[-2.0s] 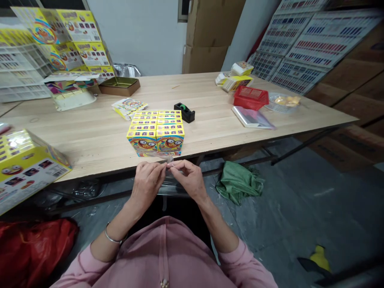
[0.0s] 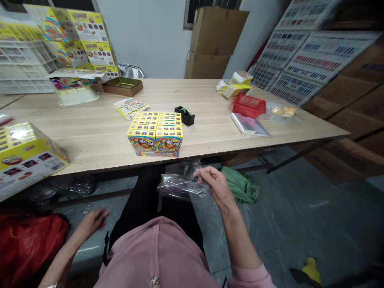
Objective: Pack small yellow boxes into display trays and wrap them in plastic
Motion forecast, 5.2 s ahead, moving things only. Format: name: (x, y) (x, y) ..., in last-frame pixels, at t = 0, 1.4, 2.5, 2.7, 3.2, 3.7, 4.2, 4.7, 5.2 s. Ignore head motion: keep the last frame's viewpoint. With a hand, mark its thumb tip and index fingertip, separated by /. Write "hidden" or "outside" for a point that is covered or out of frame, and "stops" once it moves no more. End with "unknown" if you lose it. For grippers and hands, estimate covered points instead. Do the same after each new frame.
yellow display tray of small boxes: (156, 134) (154, 139) (158, 143) (161, 142) (158, 142) (148, 138) (146, 137) (143, 137) (143, 134)
clear plastic bag: (182, 182) (168, 178) (161, 186) (167, 188) (180, 185) (161, 187) (161, 180) (156, 174) (150, 163)
right hand: (201, 170)/(197, 174) (174, 118)/(169, 131) (193, 160)/(186, 150) (179, 186)/(182, 153) (191, 127)/(178, 131) (187, 162)/(184, 148) (175, 145)/(186, 127) (172, 133)/(173, 135) (167, 117)/(171, 122)

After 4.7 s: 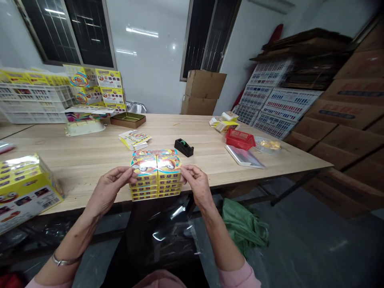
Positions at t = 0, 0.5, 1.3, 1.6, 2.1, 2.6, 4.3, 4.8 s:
yellow display tray of small boxes: (156, 174) (155, 172) (156, 172) (157, 172) (157, 172) (156, 172) (156, 174) (157, 166)
clear plastic bag: (165, 214) (159, 199) (158, 188) (157, 187) (157, 187) (157, 186) (157, 188) (157, 169)
left hand: (134, 171)/(134, 172) (136, 154)/(133, 157) (140, 151)/(135, 155) (142, 151)/(135, 156) (142, 151)/(134, 157) (142, 151)/(135, 156) (124, 165)/(130, 162) (126, 156)/(144, 161)
right hand: (181, 169)/(180, 170) (176, 154)/(178, 157) (171, 147)/(175, 153) stops

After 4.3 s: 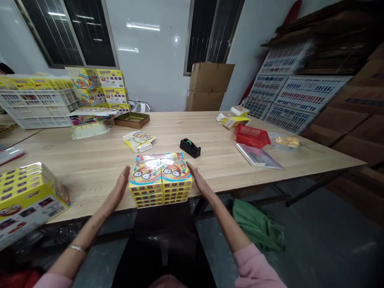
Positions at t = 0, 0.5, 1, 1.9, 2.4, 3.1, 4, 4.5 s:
yellow display tray of small boxes: (161, 179) (162, 173) (160, 168) (162, 168) (162, 168) (160, 179) (162, 173) (165, 174)
clear plastic bag: (162, 195) (162, 177) (160, 173) (162, 174) (162, 177) (160, 183) (163, 177) (167, 177)
left hand: (127, 171)/(133, 167) (127, 164)/(147, 167) (144, 181)/(133, 178) (146, 186)/(145, 186) (147, 187)/(144, 193) (142, 171)/(135, 171) (178, 173)/(175, 180) (184, 172)/(182, 173)

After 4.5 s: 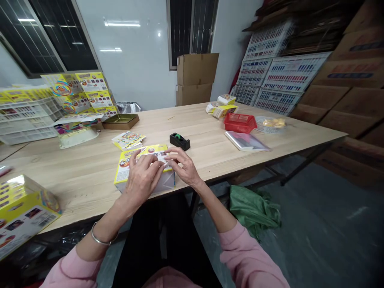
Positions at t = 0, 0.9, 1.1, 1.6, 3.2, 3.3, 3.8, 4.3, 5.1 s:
clear plastic bag: (147, 172) (147, 171) (147, 171) (146, 172) (145, 177) stops
left hand: (163, 165)/(163, 166) (161, 163)/(164, 155) (160, 165)/(166, 159) (162, 164)/(165, 164) (114, 271)/(106, 276) (109, 279)/(101, 273) (113, 186)/(125, 193) (122, 192)/(125, 194) (111, 188)/(119, 198)
right hand: (169, 161)/(164, 160) (166, 163)/(162, 165) (165, 163)/(162, 165) (166, 165)/(161, 167) (172, 178)/(172, 181) (172, 179)/(171, 180) (169, 179)/(170, 177) (170, 176)/(178, 174) (168, 178)/(171, 182)

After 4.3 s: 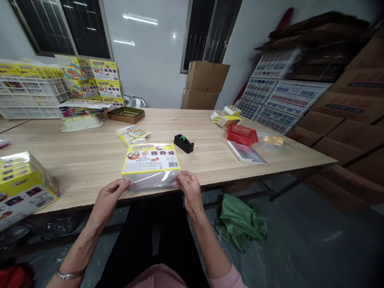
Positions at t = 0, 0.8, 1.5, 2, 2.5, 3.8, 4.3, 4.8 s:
left hand: (129, 182)/(130, 186) (118, 177)/(122, 188) (132, 146)/(132, 147) (124, 171)/(119, 175) (132, 184)/(130, 188) (135, 188)/(136, 190) (135, 187)/(134, 186) (135, 186)/(131, 187)
right hand: (178, 174)/(183, 173) (175, 176)/(175, 180) (173, 176)/(172, 183) (174, 178)/(173, 183) (174, 181)/(173, 183) (177, 180)/(176, 184) stops

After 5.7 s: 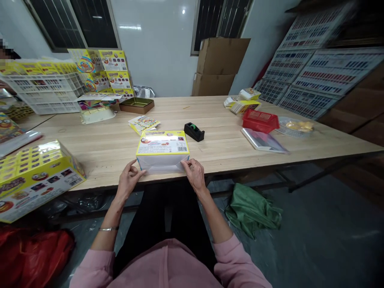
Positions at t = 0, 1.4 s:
left hand: (145, 169)/(136, 158) (141, 144)/(137, 144)
right hand: (183, 161)/(184, 165) (181, 143)/(187, 152)

